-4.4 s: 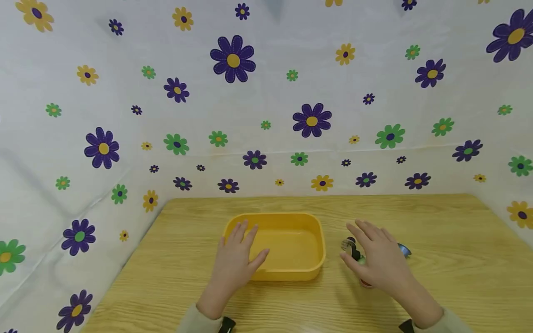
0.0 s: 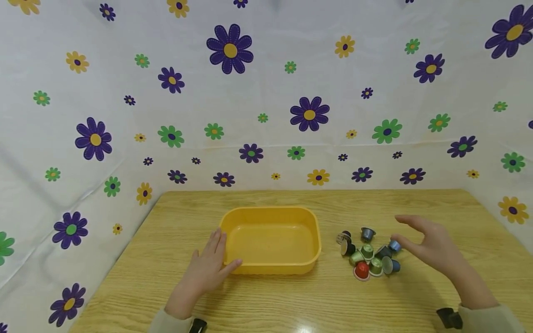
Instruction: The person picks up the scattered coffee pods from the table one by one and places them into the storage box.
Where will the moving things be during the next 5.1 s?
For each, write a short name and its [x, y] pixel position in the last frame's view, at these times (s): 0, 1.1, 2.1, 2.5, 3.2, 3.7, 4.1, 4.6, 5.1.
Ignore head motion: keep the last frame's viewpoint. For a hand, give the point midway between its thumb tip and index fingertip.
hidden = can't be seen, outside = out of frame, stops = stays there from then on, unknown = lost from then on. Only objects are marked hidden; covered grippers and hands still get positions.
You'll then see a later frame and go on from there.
blue coffee pod: [395, 246] [395, 246] [395, 246] [395, 246] [395, 243] [396, 244] [396, 244] [398, 240] [401, 231]
right hand: [378, 223] [380, 225] [379, 235] [379, 236] [377, 239] [376, 243] [376, 244] [379, 240] [382, 230]

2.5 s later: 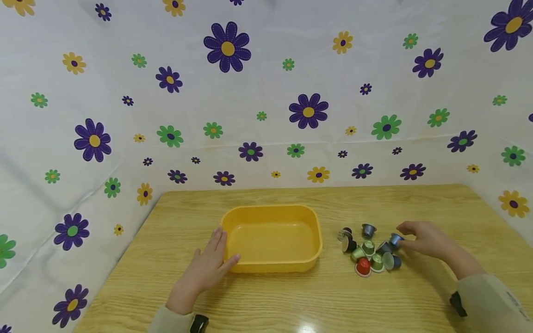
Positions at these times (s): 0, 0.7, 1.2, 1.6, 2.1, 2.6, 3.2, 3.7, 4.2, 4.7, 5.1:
blue coffee pod: [396, 240] [396, 239] [397, 240] [397, 240] [399, 237] [402, 228] [396, 226] [391, 226] [379, 227] [368, 227] [355, 229]
right hand: [379, 233] [377, 235] [376, 239] [377, 240] [379, 236] [382, 226] [378, 225] [372, 224] [362, 225] [351, 227] [339, 227]

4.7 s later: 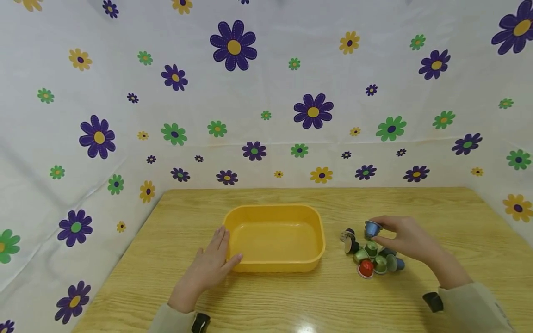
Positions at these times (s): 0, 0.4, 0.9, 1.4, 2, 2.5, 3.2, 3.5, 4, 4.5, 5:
blue coffee pod: [372, 228] [359, 230] [341, 231] [328, 230] [310, 233] [299, 234] [279, 240] [273, 242] [266, 241] [258, 238] [251, 238]
right hand: [355, 228] [343, 228] [326, 230] [313, 229] [297, 231] [287, 233] [267, 239] [261, 240] [255, 240] [247, 237] [241, 237]

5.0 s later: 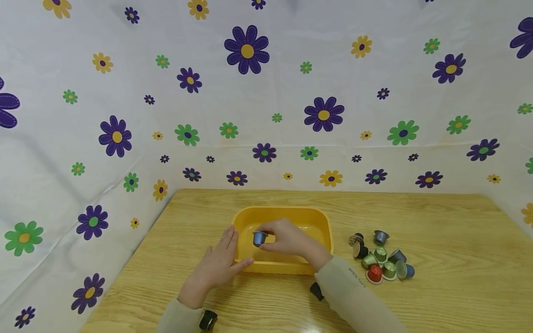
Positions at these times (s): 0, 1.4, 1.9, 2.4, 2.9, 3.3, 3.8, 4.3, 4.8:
blue coffee pod: [260, 238] [266, 253] stops
right hand: [249, 237] [254, 238] [264, 237] [276, 233] [290, 231] [302, 230] [320, 230] [336, 230] [350, 231]

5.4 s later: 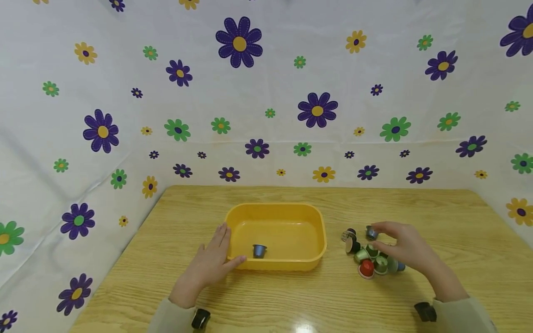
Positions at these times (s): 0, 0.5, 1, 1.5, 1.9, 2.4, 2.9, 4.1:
right hand: [356, 231] [363, 233] [366, 237] [368, 244] [369, 248] [371, 253] [373, 257] [374, 258]

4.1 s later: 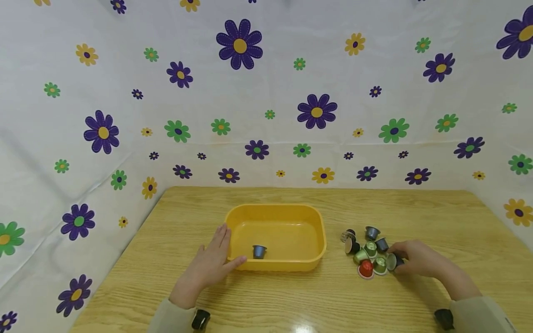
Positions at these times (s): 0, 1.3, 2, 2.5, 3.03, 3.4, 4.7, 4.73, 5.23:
blue coffee pod: [395, 262] [393, 251] [387, 238] [380, 232] [361, 227] [345, 225] [308, 235] [305, 250] [305, 250]
right hand: [374, 258] [372, 247] [368, 233] [362, 227] [344, 222] [329, 221] [300, 225] stops

